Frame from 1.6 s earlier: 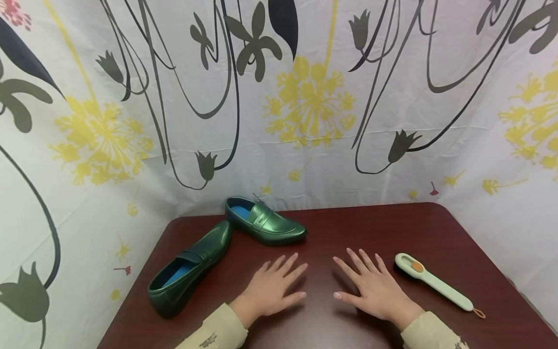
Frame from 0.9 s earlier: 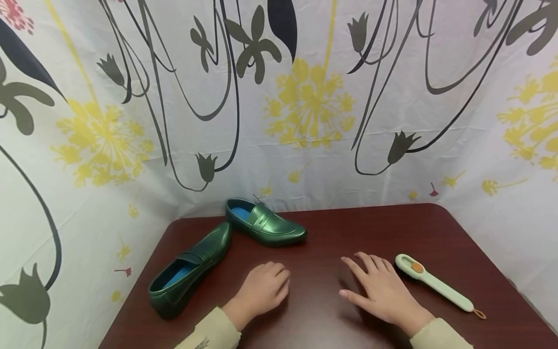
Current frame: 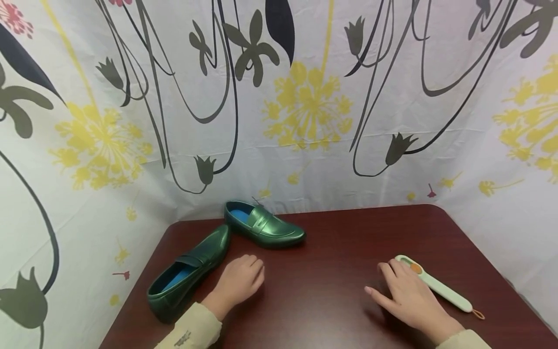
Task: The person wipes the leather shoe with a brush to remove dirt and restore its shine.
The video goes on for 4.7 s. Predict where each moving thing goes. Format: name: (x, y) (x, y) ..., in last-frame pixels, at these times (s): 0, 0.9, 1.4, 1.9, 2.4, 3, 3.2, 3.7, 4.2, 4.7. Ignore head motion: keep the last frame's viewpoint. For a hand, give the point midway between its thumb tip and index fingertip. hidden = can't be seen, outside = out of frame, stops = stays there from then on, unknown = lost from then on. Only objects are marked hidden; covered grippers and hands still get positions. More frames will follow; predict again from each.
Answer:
green leather loafer: (264, 226) (264, 226) (264, 226) (264, 226) (264, 226) (264, 227) (266, 227) (277, 232) (281, 236) (281, 234)
left hand: (267, 268) (251, 252) (253, 238) (250, 232) (247, 225) (245, 223) (247, 225) (258, 229) (261, 234) (248, 224)
right hand: (378, 282) (411, 283) (426, 286) (433, 283) (434, 285) (435, 291) (436, 292) (437, 293) (431, 290) (425, 289)

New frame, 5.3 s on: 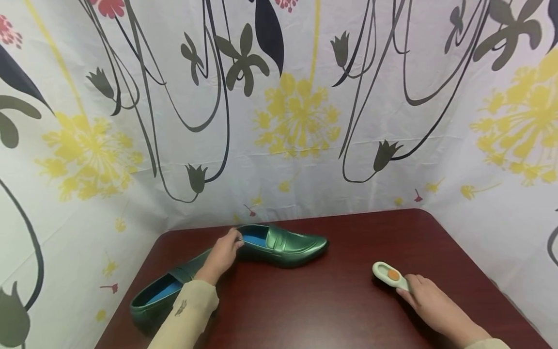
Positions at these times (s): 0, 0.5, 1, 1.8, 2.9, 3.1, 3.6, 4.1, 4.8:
green leather loafer: (281, 246) (290, 255) (304, 261) (314, 264) (314, 263) stops
pale green shoe brush with orange button: (405, 286) (392, 283) (383, 278) (369, 277) (327, 273) (315, 272) (289, 274) (289, 275) (311, 273)
left hand: (247, 242) (256, 250) (272, 251) (282, 247) (283, 264) stops
right hand: (405, 287) (391, 283) (380, 276) (367, 274) (325, 270) (316, 271) (291, 274) (293, 274) (312, 275)

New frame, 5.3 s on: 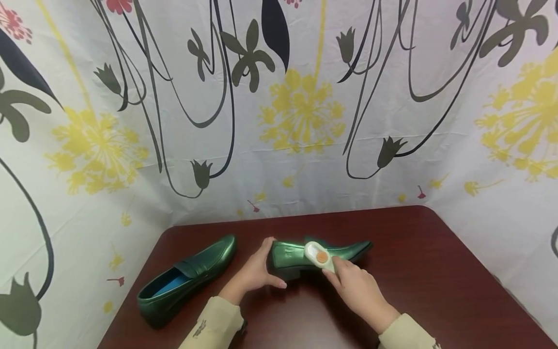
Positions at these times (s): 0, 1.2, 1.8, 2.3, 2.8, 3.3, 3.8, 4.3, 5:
pale green shoe brush with orange button: (332, 268) (367, 259) (374, 256) (382, 252) (391, 248) (391, 247) (386, 249) (384, 251) (382, 256)
right hand: (333, 272) (363, 263) (371, 260) (378, 253) (386, 248) (387, 244) (382, 249) (380, 251) (380, 253)

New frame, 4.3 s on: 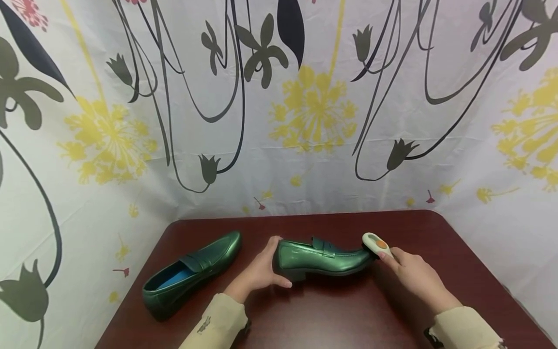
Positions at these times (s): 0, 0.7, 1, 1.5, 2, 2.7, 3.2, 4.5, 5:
pale green shoe brush with orange button: (391, 255) (389, 259) (387, 260) (380, 262) (370, 264) (355, 266) (341, 264) (297, 264) (297, 269)
right hand: (386, 255) (387, 257) (385, 258) (377, 262) (367, 265) (352, 264) (338, 263) (297, 263) (298, 269)

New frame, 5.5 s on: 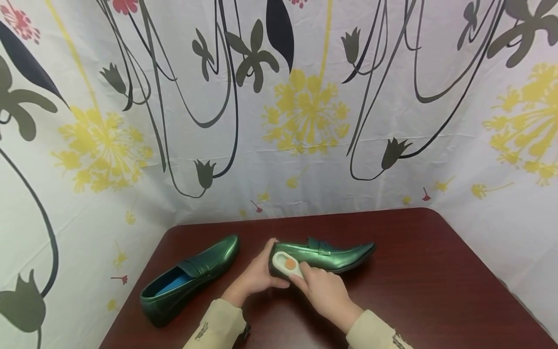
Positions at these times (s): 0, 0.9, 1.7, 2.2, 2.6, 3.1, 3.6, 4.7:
pale green shoe brush with orange button: (301, 272) (321, 274) (338, 273) (352, 268) (366, 264) (375, 259) (386, 255) (390, 250)
right hand: (301, 277) (321, 278) (338, 278) (351, 272) (364, 266) (372, 260) (383, 253) (389, 248)

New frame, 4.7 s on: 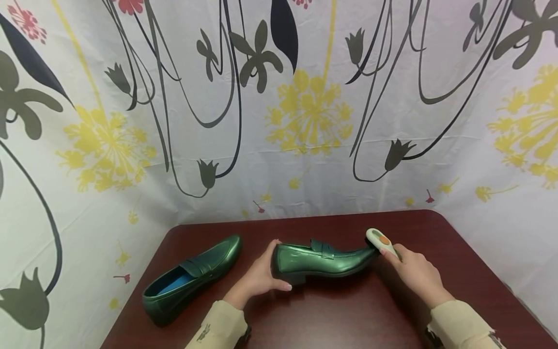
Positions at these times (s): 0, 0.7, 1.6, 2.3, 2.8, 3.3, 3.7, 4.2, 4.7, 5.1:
pale green shoe brush with orange button: (393, 252) (395, 248) (315, 260) (302, 269) (311, 269) (325, 268) (337, 268) (354, 267) (372, 260) (386, 255)
right hand: (391, 250) (391, 245) (316, 261) (305, 272) (312, 273) (327, 273) (340, 274) (354, 271) (370, 265) (382, 255)

